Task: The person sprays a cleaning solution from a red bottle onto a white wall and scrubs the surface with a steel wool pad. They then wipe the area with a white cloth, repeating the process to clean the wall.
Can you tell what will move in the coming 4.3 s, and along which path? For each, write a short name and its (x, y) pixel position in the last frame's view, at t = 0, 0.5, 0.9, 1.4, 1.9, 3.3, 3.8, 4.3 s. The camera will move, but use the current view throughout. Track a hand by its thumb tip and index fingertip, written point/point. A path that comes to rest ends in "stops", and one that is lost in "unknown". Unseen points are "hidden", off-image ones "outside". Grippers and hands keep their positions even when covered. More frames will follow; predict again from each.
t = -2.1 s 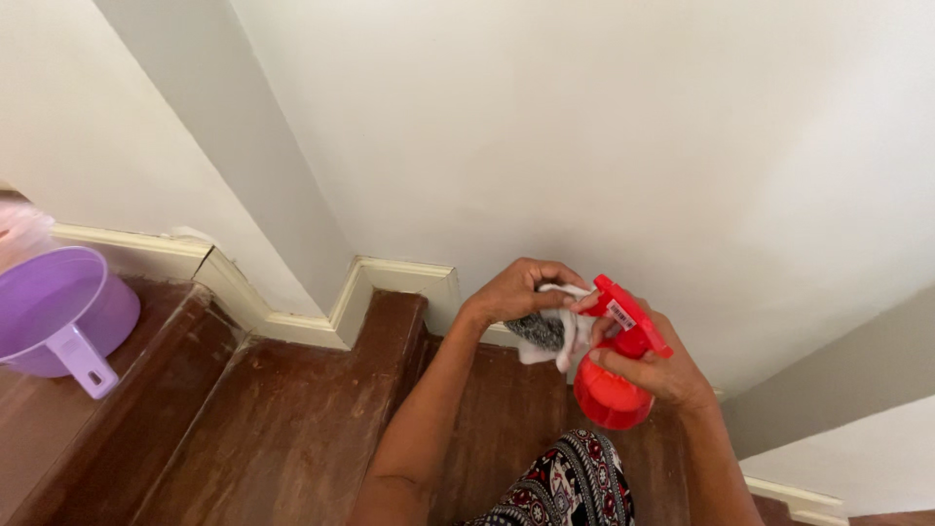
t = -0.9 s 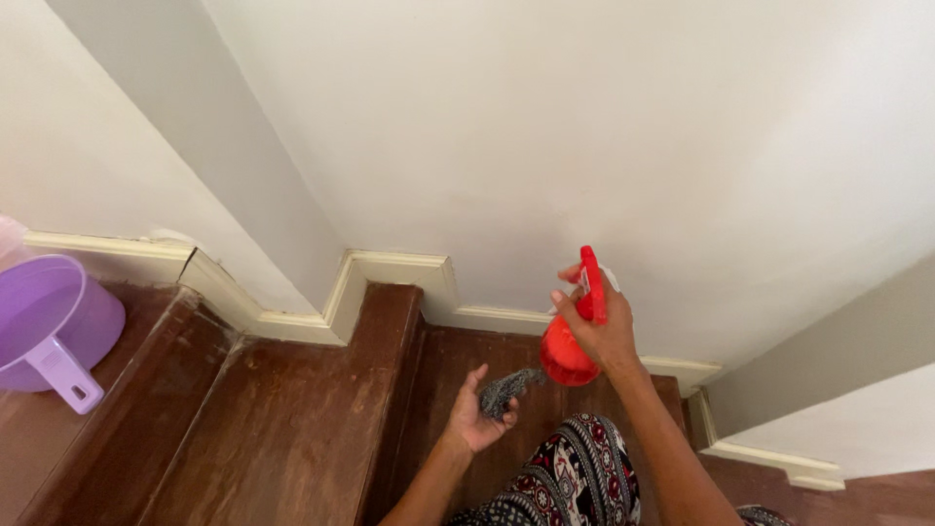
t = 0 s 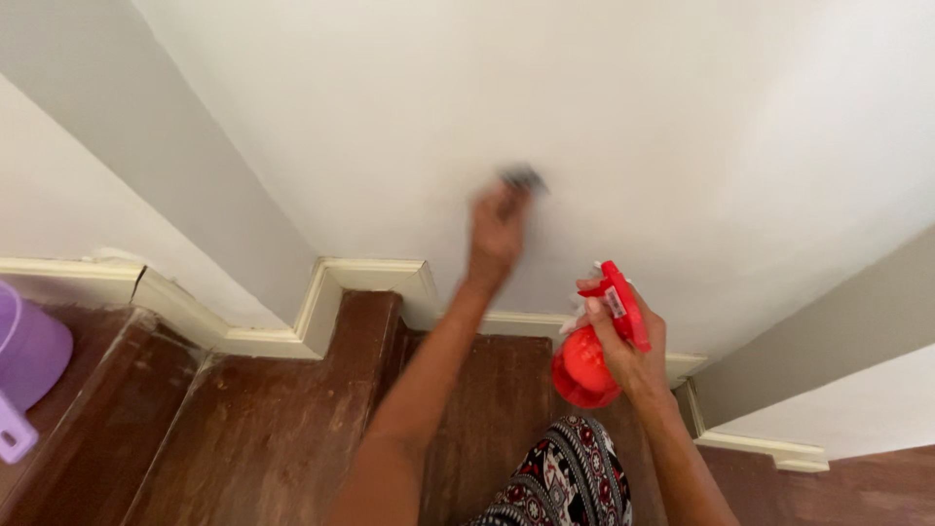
red spray bottle: (593, 348) (629, 349) (636, 348) (639, 340) (649, 340) (668, 340) (673, 333) (678, 327)
gray steel wool pad: (522, 181) (470, 105) (482, 178) (685, 197) (508, 203) (461, 186) (616, 186) (676, 198)
white cloth: (576, 314) (612, 310) (614, 310) (616, 308) (631, 307) (645, 305) (652, 300) (655, 293)
left hand: (520, 210)/(522, 190) (489, 151)/(492, 133) (477, 197)/(480, 193) (638, 214)/(640, 204) (510, 211)/(509, 200) (471, 192)/(474, 191) (594, 197)/(595, 190) (649, 215)/(649, 211)
right hand: (592, 301)/(592, 278) (629, 300)/(624, 281) (629, 298)/(623, 274) (642, 290)/(636, 276) (650, 294)/(645, 275) (664, 289)/(662, 271) (677, 280)/(677, 263) (680, 279)/(680, 260)

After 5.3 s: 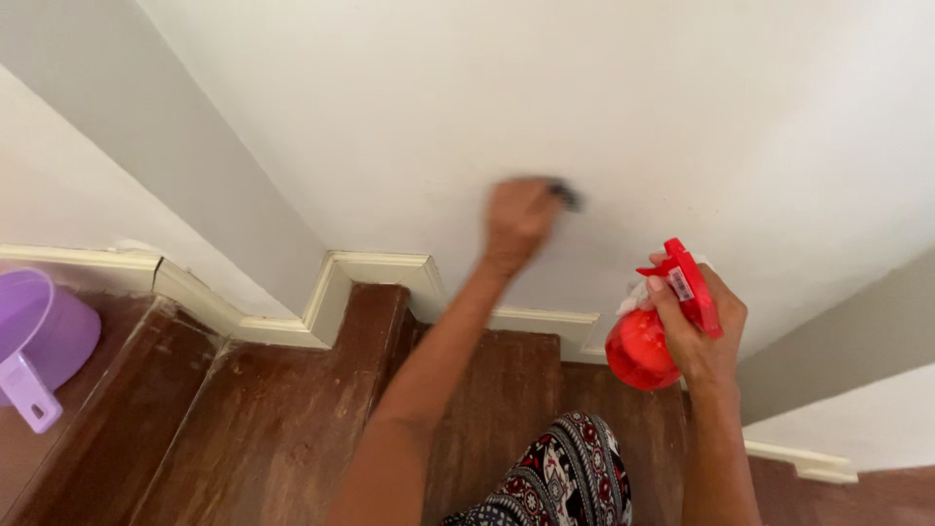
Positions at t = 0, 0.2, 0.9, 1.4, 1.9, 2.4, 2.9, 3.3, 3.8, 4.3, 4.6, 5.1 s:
red spray bottle: (653, 329) (658, 334) (666, 344) (664, 344) (709, 343) (716, 349) (631, 337) (562, 324) (569, 319) (568, 323) (556, 320) (557, 313)
gray steel wool pad: (562, 193) (427, 197) (579, 210) (597, 105) (793, 24) (721, 187) (567, 249) (504, 102) (378, 65) (507, 251) (329, 104) (335, 144)
white cloth: (634, 297) (639, 302) (646, 312) (645, 310) (699, 309) (701, 312) (612, 301) (542, 290) (550, 288) (549, 293) (538, 285) (540, 259)
left hand: (555, 203)/(553, 203) (436, 208)/(433, 203) (558, 216)/(574, 200) (579, 125)/(574, 117) (735, 73)/(746, 64) (703, 188)/(713, 182) (568, 254)/(567, 250) (487, 128)/(488, 127) (390, 100)/(394, 98) (501, 247)/(504, 245) (361, 135)/(359, 128) (365, 168)/(354, 157)
right hand: (656, 279)/(658, 262) (662, 284)/(664, 268) (668, 294)/(673, 274) (669, 293)/(674, 274) (721, 293)/(724, 278) (725, 295)/(732, 278) (630, 281)/(631, 265) (558, 273)/(558, 253) (567, 271)/(569, 253) (561, 273)/(563, 256) (557, 271)/(558, 249) (564, 271)/(567, 242)

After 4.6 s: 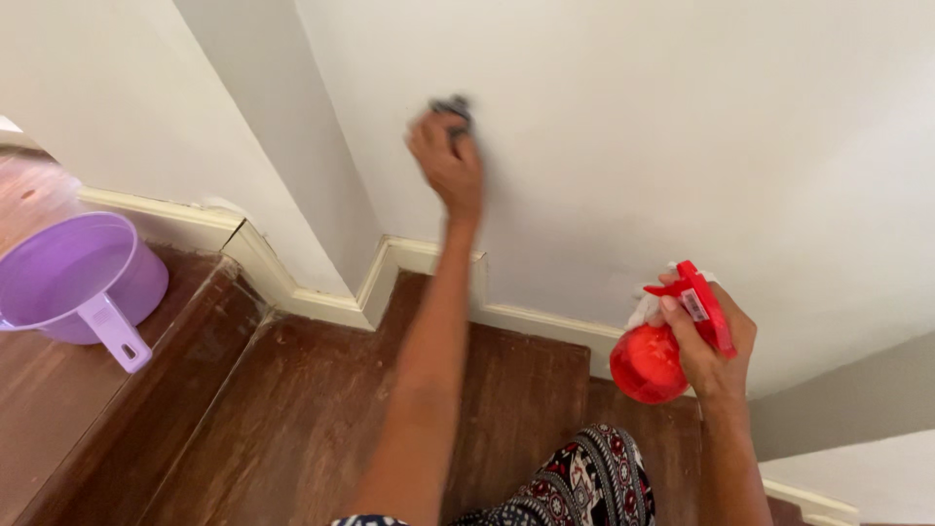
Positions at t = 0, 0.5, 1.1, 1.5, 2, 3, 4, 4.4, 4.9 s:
red spray bottle: (660, 345) (667, 339) (670, 343) (612, 375) (655, 364) (738, 390) (921, 491) outside outside
gray steel wool pad: (453, 114) (447, 151) (567, 302) (572, 227) (581, 61) hidden (911, 189) (750, 42) (779, 205)
white cloth: (644, 310) (655, 286) (645, 286) (580, 311) (582, 4) (780, 26) outside (904, 24) (880, 231)
left hand: (475, 146)/(476, 139) (469, 177)/(464, 165) (556, 295)/(570, 294) (576, 325)/(588, 313) (568, 59)/outside (709, 83)/(725, 35) outside (858, 33)/(927, 1) (851, 232)/(885, 232)
right hand: (668, 299)/(668, 278) (681, 300)/(685, 273) (677, 304)/(679, 276) (613, 329)/(601, 306) (674, 305)/(662, 287) (766, 335)/(752, 320) outside outside outside

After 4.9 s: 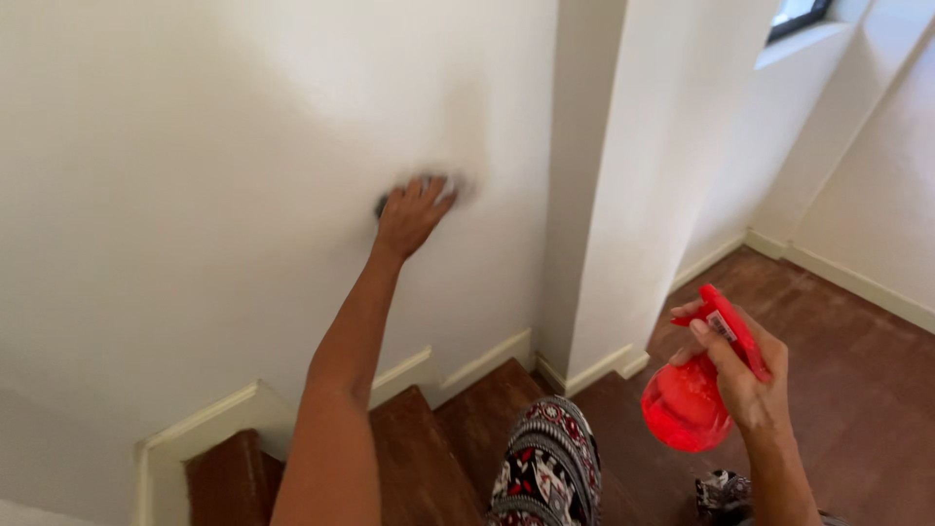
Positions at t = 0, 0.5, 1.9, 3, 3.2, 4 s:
red spray bottle: (694, 384) (705, 408) (694, 356) (719, 355) (699, 357) (710, 252)
white cloth: (444, 188) (554, 61) outside (596, 184) (562, 282) outside
left hand: (432, 198)/(447, 187) (523, 176)/(533, 164) (750, 1)/outside (607, 238)/(598, 218) (568, 284)/(558, 274) (567, 172)/(557, 158)
right hand: (700, 324)/(695, 300) (719, 353)/(715, 326) (719, 316)/(716, 294) (733, 320)/(731, 295) (714, 325)/(710, 303) (708, 230)/(689, 219)

